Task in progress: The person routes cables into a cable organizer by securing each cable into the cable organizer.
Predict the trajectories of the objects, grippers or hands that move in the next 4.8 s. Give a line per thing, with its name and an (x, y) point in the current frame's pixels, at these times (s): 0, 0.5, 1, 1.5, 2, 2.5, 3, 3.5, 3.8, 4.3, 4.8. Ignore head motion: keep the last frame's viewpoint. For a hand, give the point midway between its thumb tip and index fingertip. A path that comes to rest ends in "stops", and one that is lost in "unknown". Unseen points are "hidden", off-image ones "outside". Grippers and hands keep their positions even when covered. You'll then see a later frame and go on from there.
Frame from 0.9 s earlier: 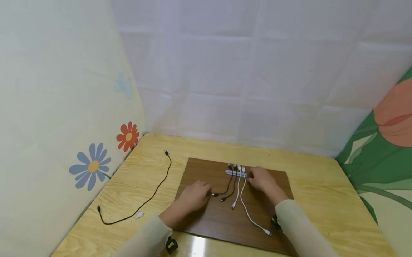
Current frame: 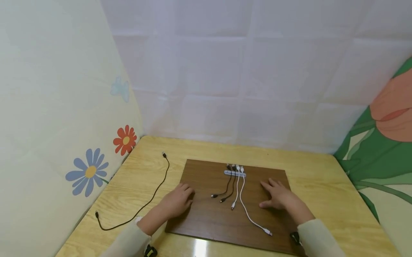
long black cable: (147, 203) (147, 203) (147, 203) (149, 197) (149, 197) (147, 193) (146, 186) (154, 182) (162, 181) (171, 182) (181, 182)
left hand: (194, 198) (184, 194) (158, 191) (155, 190) (154, 191) (156, 184) (161, 173) (172, 165) (179, 164) (190, 164) (202, 166)
right hand: (263, 195) (266, 201) (266, 201) (266, 200) (266, 201) (266, 200) (266, 200) (266, 200) (266, 200) (265, 200) (247, 180)

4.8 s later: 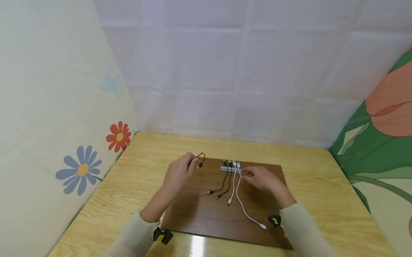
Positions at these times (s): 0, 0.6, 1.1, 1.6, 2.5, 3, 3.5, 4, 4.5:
long black cable: (176, 180) (189, 181) (191, 184) (195, 190) stops
left hand: (198, 163) (212, 165) (217, 174) (213, 189) (211, 191) (209, 192) stops
right hand: (244, 176) (223, 168) (218, 164) (224, 160) (226, 162) (226, 163) (224, 163) (224, 166) (226, 166)

